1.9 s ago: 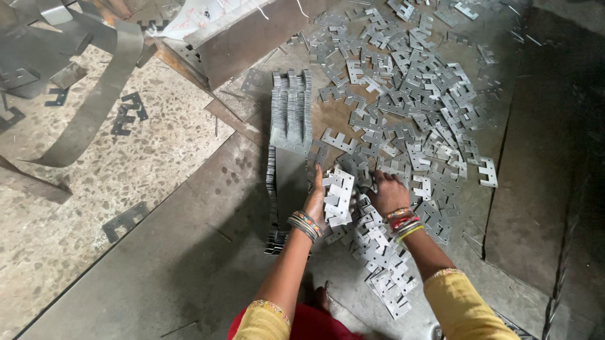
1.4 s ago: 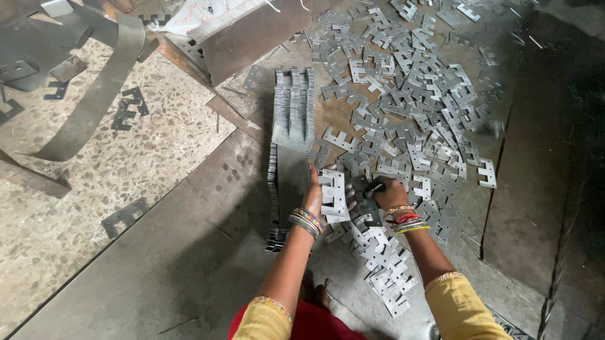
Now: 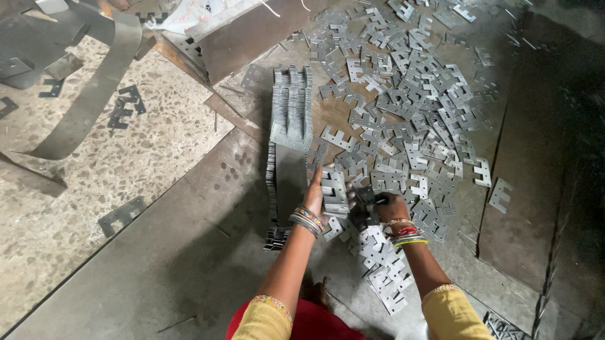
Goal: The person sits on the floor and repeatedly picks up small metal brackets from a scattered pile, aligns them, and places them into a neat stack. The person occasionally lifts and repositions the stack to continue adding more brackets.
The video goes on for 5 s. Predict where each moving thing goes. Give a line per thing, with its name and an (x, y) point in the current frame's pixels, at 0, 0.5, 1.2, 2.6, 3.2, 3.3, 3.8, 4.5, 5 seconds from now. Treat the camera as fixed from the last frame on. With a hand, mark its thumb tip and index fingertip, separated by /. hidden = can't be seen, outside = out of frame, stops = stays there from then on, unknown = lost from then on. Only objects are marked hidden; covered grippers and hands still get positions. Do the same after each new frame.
bunch of E-shaped metal brackets: (334, 192) (339, 196) (333, 195) (322, 193) (320, 194) (322, 192) (317, 187) (316, 182) (314, 182)
left hand: (315, 168)/(334, 171) (321, 164)/(352, 178) (336, 168)/(336, 172) (305, 159)/(321, 164) (310, 159)/(321, 174) (309, 156)/(322, 172) (306, 159)/(318, 167) (290, 155)/(321, 163) (292, 154)/(307, 152)
right hand: (373, 205)/(374, 198) (392, 189)/(387, 167) (385, 200)/(388, 185) (369, 200)/(370, 187) (370, 190)/(364, 175) (368, 193)/(355, 177) (336, 186)/(338, 181) (322, 222)/(337, 209) (356, 180)/(356, 174)

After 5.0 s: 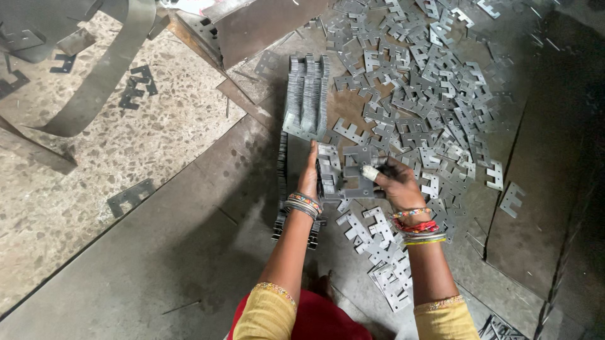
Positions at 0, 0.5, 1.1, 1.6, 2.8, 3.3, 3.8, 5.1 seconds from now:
bunch of E-shaped metal brackets: (329, 173) (329, 173) (333, 176) (344, 178) (347, 185) (348, 171) (340, 184) (352, 180)
left hand: (309, 143)/(324, 141) (312, 146)/(333, 151) (331, 148)/(338, 154) (347, 167)/(348, 162) (338, 157)/(352, 160) (348, 169)/(351, 164) (340, 158)/(345, 162) (352, 159)/(357, 162)
right hand: (372, 173)/(372, 167) (334, 212)/(335, 204) (377, 171)/(384, 170) (379, 223)/(385, 211) (395, 193)/(398, 183) unknown

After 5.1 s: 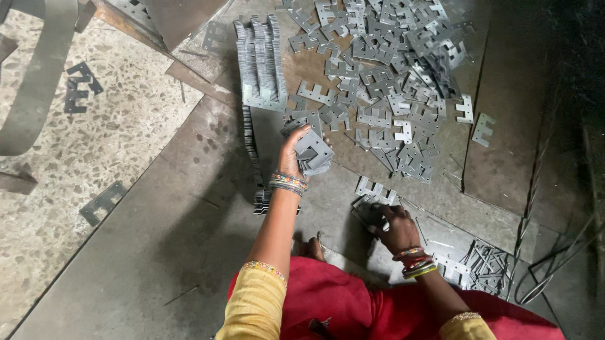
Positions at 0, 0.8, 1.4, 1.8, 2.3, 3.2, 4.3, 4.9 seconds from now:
bunch of E-shaped metal brackets: (310, 148) (309, 144) (308, 145) (365, 180) (368, 227) (357, 199) (363, 213) (364, 212)
left hand: (305, 127)/(313, 128) (312, 133)/(309, 127) (314, 137)/(307, 129) (358, 193)/(360, 172) (359, 231)/(369, 197) (335, 171)/(341, 170) (341, 175)/(353, 174) (345, 179)/(348, 183)
right hand: (374, 228)/(379, 206) (365, 245)/(369, 215) (372, 206)/(377, 181) (368, 232)/(368, 218) (373, 241)/(386, 209) (360, 216)/(389, 177) (358, 232)/(392, 196) (360, 231)/(391, 193)

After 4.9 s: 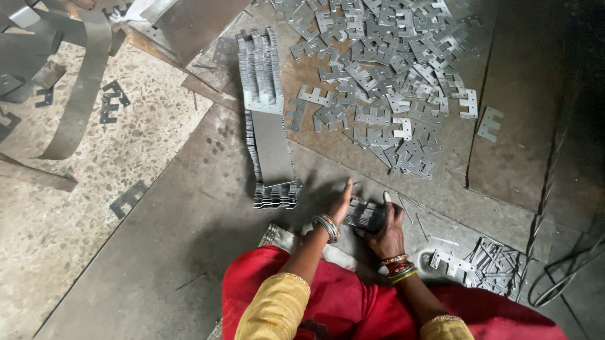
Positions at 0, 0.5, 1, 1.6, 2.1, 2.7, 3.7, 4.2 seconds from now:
bunch of E-shaped metal brackets: (365, 214) (355, 212) (274, 136) (253, 118) (251, 117) (263, 112) hidden hidden
bent wire raking tool: (570, 274) hidden hidden hidden hidden hidden outside outside
left hand: (346, 182)/(352, 187) (324, 209)/(315, 184) (289, 190)/(289, 187) (290, 208)/(288, 202) (263, 153)/(209, 122) (272, 132)/(227, 92) (328, 173)/(305, 144) (337, 169)/(323, 152)
right hand: (360, 233)/(389, 195) (359, 229)/(371, 209) (280, 156)/(288, 127) (261, 144)/(250, 108) (270, 137)/(263, 95) (278, 137)/(291, 96) (544, 254)/(562, 263) (567, 245)/(566, 251)

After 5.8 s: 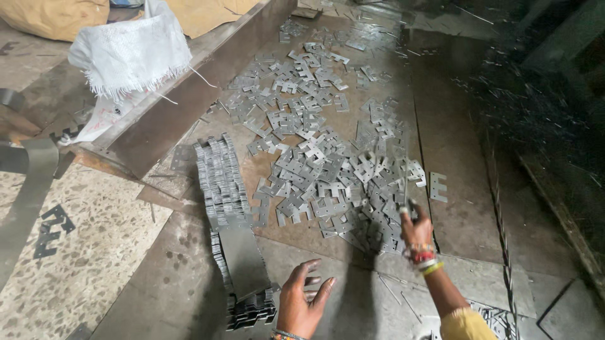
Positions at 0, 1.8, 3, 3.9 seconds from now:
bent wire raking tool: (404, 175) hidden (420, 292) (489, 302)
left hand: (332, 279)/(319, 258) (273, 303)/(255, 286) (332, 281)/(313, 268) (322, 277)/(320, 261)
right hand: (402, 213)/(410, 204) (270, 209)/(278, 198) outside/(515, 331) outside

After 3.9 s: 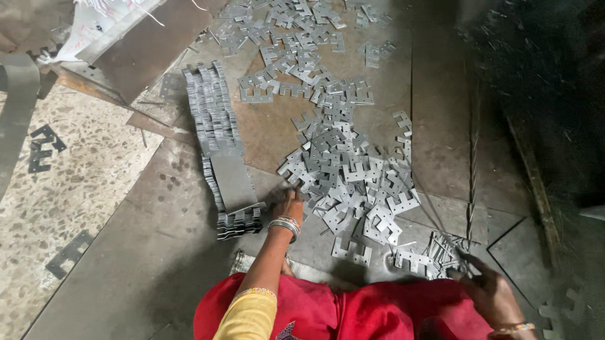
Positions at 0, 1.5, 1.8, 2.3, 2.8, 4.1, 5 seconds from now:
bent wire raking tool: (437, 219) (450, 166) stops
small bunch of E-shaped metal brackets: hidden (319, 201) (322, 202) (329, 209) (327, 206) (325, 205) (331, 207)
left hand: (297, 203)/(296, 190) (326, 198)/(317, 180) (325, 190)/(320, 180) (333, 199)/(326, 187) (334, 197)/(328, 188) (315, 180)/(319, 179) (328, 188)/(333, 189)
right hand: (451, 274)/(460, 255) (382, 184)/(390, 176) (374, 192)/(377, 180) (379, 213)/(380, 205) (374, 201)/(384, 196) (395, 225)/(383, 203) (383, 230)/(376, 211)

